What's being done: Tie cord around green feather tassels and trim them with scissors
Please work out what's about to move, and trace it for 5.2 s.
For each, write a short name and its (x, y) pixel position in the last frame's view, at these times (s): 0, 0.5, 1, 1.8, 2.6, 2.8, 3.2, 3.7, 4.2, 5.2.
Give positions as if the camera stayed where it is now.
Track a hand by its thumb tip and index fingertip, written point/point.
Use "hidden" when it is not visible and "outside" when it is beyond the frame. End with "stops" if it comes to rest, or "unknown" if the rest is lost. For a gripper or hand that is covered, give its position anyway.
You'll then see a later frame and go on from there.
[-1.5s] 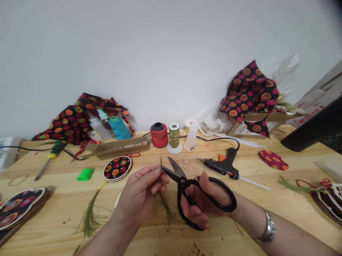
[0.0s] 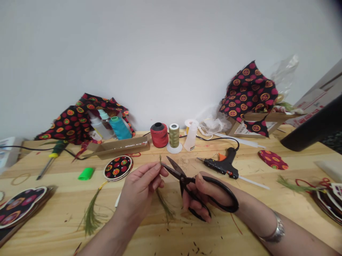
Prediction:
left hand: (161, 165)/(164, 168) (161, 165)/(164, 168) (161, 165)/(164, 168) (162, 165)/(165, 168) (161, 168)/(164, 168) (161, 168)/(164, 168) (161, 169)/(164, 169) (160, 172)/(166, 170) (160, 170)/(166, 172) (161, 166)/(164, 168)
right hand: (196, 176)/(186, 211) (197, 177)/(185, 211) (198, 176)/(185, 211) (200, 175)/(186, 213) (192, 179)/(189, 213) (192, 180)/(192, 214) (190, 182)/(194, 211) (192, 182)/(197, 213) (192, 183)/(204, 209) (195, 176)/(199, 202)

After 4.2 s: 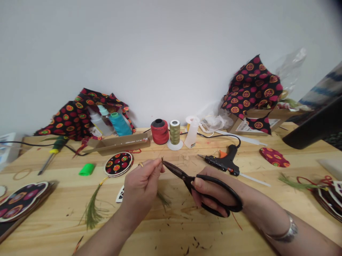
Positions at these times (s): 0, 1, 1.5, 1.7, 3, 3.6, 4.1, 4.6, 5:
black-handled scissors: (197, 183) (197, 179) (196, 177) (195, 184) (212, 186) stops
green thread tassel: (159, 192) (156, 188) (155, 187) (155, 188) (182, 185) (182, 182) stops
left hand: (160, 167)/(167, 169) (161, 162)/(164, 164) (160, 161)/(163, 165) (161, 161)/(162, 166) (185, 183)/(182, 197) (183, 184)/(181, 196) (182, 181)/(178, 194) stops
right hand: (193, 179)/(205, 205) (196, 172)/(200, 198) (183, 187)/(203, 191) (194, 189)/(202, 189) (184, 179)/(184, 183) (188, 178)/(181, 179) (193, 172)/(186, 175) (188, 178)/(181, 183) (190, 174)/(186, 179)

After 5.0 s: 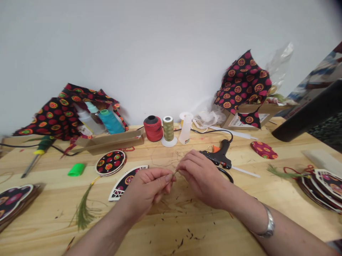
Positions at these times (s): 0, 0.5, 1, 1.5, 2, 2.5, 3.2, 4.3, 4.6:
left hand: (175, 177)/(171, 190) (172, 173)/(173, 178) (176, 180)/(175, 190) (173, 174)/(179, 176) (175, 171)/(182, 176) (174, 171)/(179, 177) (174, 176)/(176, 183) (178, 178)/(176, 192) (177, 175)/(179, 185)
right hand: (183, 169)/(179, 175) (188, 212)/(191, 221) (175, 182)/(170, 174) (181, 172)/(178, 179) (190, 158)/(190, 165) (195, 152)/(194, 157) (198, 148)/(190, 145) (185, 176)/(179, 182) (186, 171)/(182, 177)

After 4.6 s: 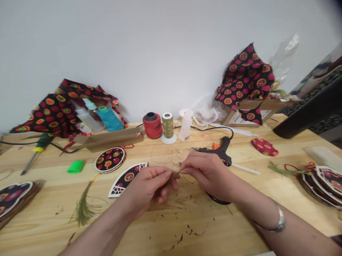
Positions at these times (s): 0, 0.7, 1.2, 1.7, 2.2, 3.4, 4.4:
green thread tassel: (176, 174) (177, 187) (181, 175) (180, 173) (179, 174) (171, 181) (171, 184)
left hand: (176, 172)/(178, 182) (174, 171)/(183, 168) (177, 180)/(186, 175) (172, 180)/(184, 169) (171, 181)/(180, 174) (163, 164)/(170, 163) (164, 172)/(164, 171)
right hand: (186, 168)/(182, 174) (185, 175)/(183, 184) (185, 172)/(186, 181) (185, 171)/(184, 179) (184, 173)/(184, 181) (170, 184)/(175, 191) (177, 185)/(178, 196)

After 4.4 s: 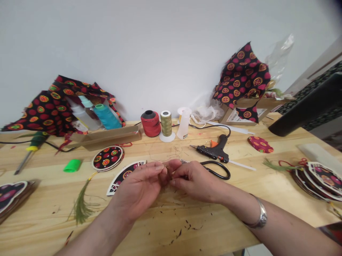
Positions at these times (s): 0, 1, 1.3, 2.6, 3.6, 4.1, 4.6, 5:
black-handled scissors: (206, 166) (206, 166) (206, 166) (206, 166) (206, 166) (206, 166) (201, 170) (214, 186)
green thread tassel: (169, 181) (174, 175) (175, 176) (176, 174) (175, 172) (169, 167) (162, 160) (162, 158)
left hand: (162, 169)/(162, 168) (175, 174)/(176, 183) (177, 177)/(177, 185) (177, 176)/(182, 180) (175, 173)/(176, 185) (169, 166)/(170, 177) (162, 161)/(164, 170) (162, 160)/(163, 165)
right hand: (175, 182)/(177, 193) (176, 172)/(172, 174) (177, 173)/(174, 177) (181, 168)/(180, 175) (182, 165)/(180, 171) (191, 161)/(193, 168) (217, 178)/(205, 170) (238, 192)/(218, 179)

